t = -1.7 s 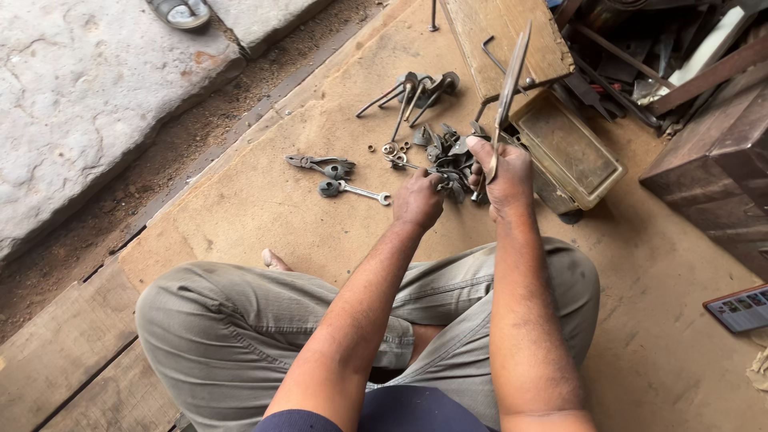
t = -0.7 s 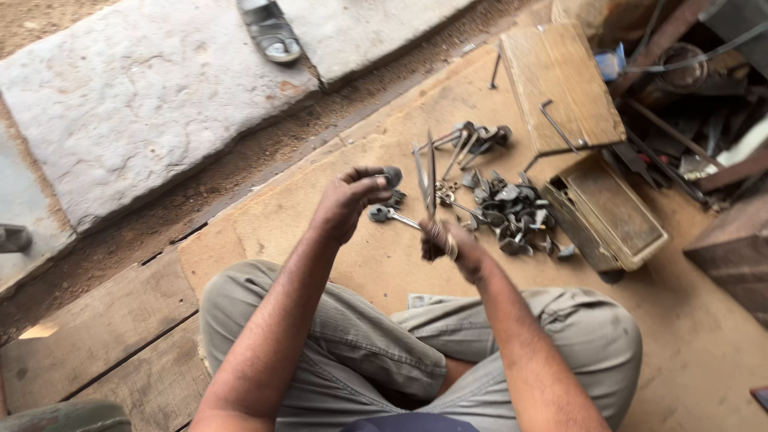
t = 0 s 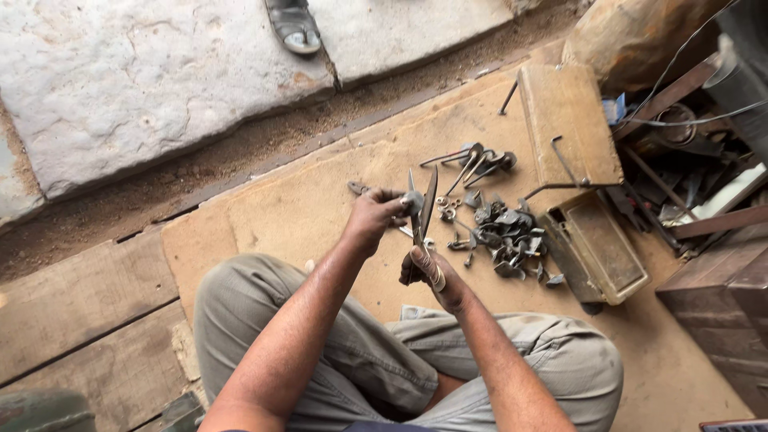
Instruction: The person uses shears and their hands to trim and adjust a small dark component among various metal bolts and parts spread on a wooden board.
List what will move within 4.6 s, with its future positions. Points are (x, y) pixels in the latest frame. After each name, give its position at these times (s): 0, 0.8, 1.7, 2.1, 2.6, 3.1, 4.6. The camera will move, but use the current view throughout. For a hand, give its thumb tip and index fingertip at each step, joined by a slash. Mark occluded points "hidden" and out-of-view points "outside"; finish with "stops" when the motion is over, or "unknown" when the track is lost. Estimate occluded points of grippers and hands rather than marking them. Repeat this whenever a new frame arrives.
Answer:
left hand: (404, 198)/(404, 197) (410, 207)/(412, 201) (410, 210)/(412, 206) (402, 205)/(403, 202) (413, 204)/(411, 212) (407, 201)/(403, 209) (415, 203)/(418, 213)
right hand: (417, 250)/(405, 270) (419, 249)/(408, 270) (422, 251)/(415, 268) (411, 260)/(419, 269) (415, 254)/(410, 265) (411, 268)/(416, 273) (411, 252)/(417, 264)

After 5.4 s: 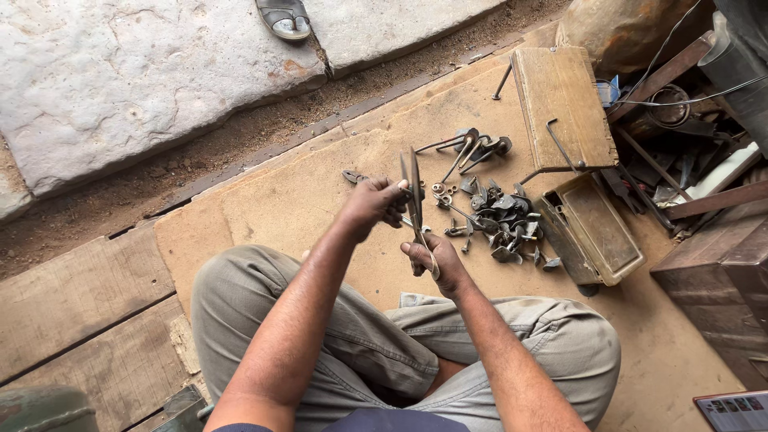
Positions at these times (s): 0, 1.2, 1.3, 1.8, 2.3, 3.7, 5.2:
left hand: (403, 185)/(404, 199) (394, 187)/(390, 195) (396, 183)/(394, 193) (409, 187)/(413, 200) (409, 185)/(408, 199) (411, 199)/(404, 194) (404, 199)/(401, 201)

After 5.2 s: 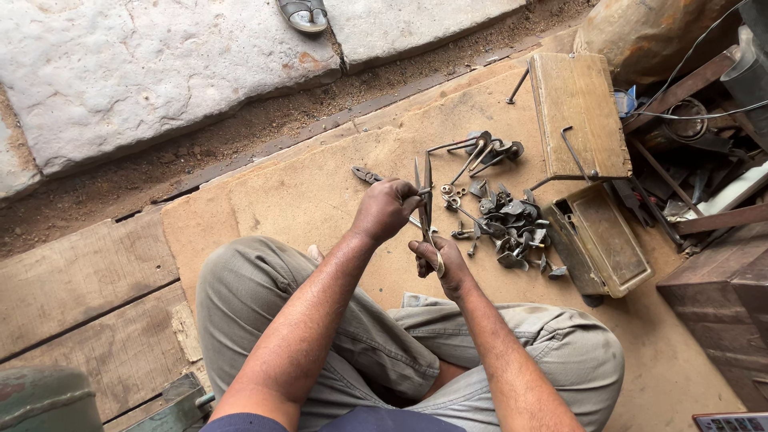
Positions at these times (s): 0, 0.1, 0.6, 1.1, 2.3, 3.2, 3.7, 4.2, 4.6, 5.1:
large metal shears: (426, 216) (424, 217) (425, 218) (423, 218) (408, 221) (426, 220) (531, 198) (555, 194) (561, 190) (561, 188)
dark rubber washer: (421, 194) (419, 194) (419, 199) (419, 199) (396, 191) (416, 210) stops
left hand: (419, 200)/(415, 201) (417, 198)/(414, 203) (420, 208)/(416, 204) (414, 203)/(412, 201) (398, 205)/(399, 201) (388, 206)/(383, 199) (421, 218)/(412, 211) (425, 217)/(417, 210) (410, 227)/(394, 212) (460, 223)/(466, 221)
right hand: (412, 242)/(418, 253) (409, 243)/(416, 255) (412, 242)/(419, 257) (409, 249)/(415, 257) (404, 257)/(412, 266) (409, 245)/(421, 258) (507, 218)/(514, 237) (529, 211)/(531, 230) (533, 208)/(531, 224) (532, 207)/(530, 223)

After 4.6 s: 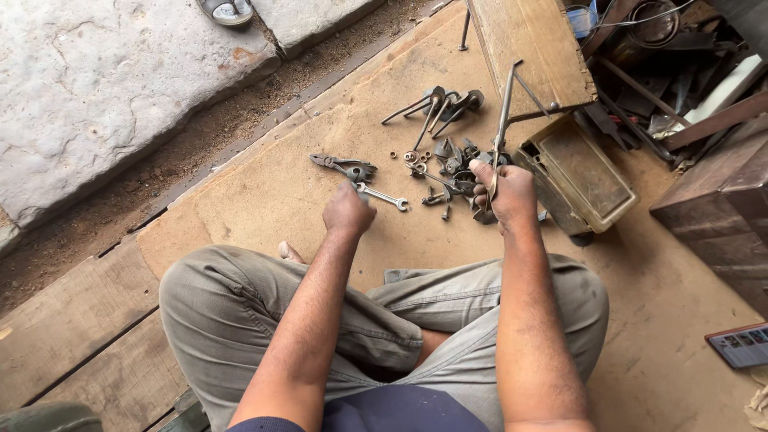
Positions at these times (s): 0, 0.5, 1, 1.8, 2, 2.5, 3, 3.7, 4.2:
large metal shears: (499, 138) (500, 135) (485, 143) (491, 142) (479, 142) (398, 189) (388, 192) (372, 206) (373, 209)
dark rubber washer: hidden hidden (445, 183) (433, 185) (417, 177) (346, 174) (348, 162) (356, 166) (363, 178)
left hand: (368, 205)/(350, 193) (419, 190)/(426, 187) (444, 193)/(450, 194) (427, 180)/(426, 183) (412, 168)/(414, 170) (331, 166)/(337, 168) (341, 161)/(342, 149) (347, 162)/(356, 161) (354, 176)/(359, 180)
right hand: (473, 163)/(477, 179) (473, 162)/(477, 178) (461, 163)/(464, 179) (466, 165)/(467, 181) (456, 168)/(458, 182) (383, 212)/(393, 221) (376, 226)/(390, 230) (366, 231)/(368, 246) (368, 230)/(365, 250)

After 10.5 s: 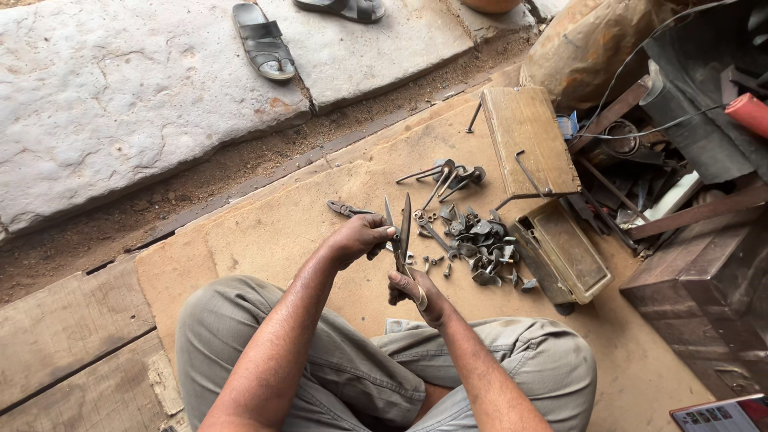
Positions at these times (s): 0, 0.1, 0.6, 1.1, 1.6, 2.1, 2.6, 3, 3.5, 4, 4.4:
dark rubber washer: (394, 236) (392, 235) (384, 229) (395, 235) (388, 229) (391, 220) (394, 228) (388, 227) (383, 232) (393, 223) (385, 228)
left hand: (395, 230)/(394, 240) (394, 229)/(393, 240) (385, 221)/(385, 231) (396, 227)/(395, 241) (389, 220)/(386, 232) (393, 213)/(388, 224) (399, 219)/(398, 231) (391, 218)/(390, 227) (389, 221)/(388, 222) (395, 231)/(390, 227) (393, 247)/(381, 238)

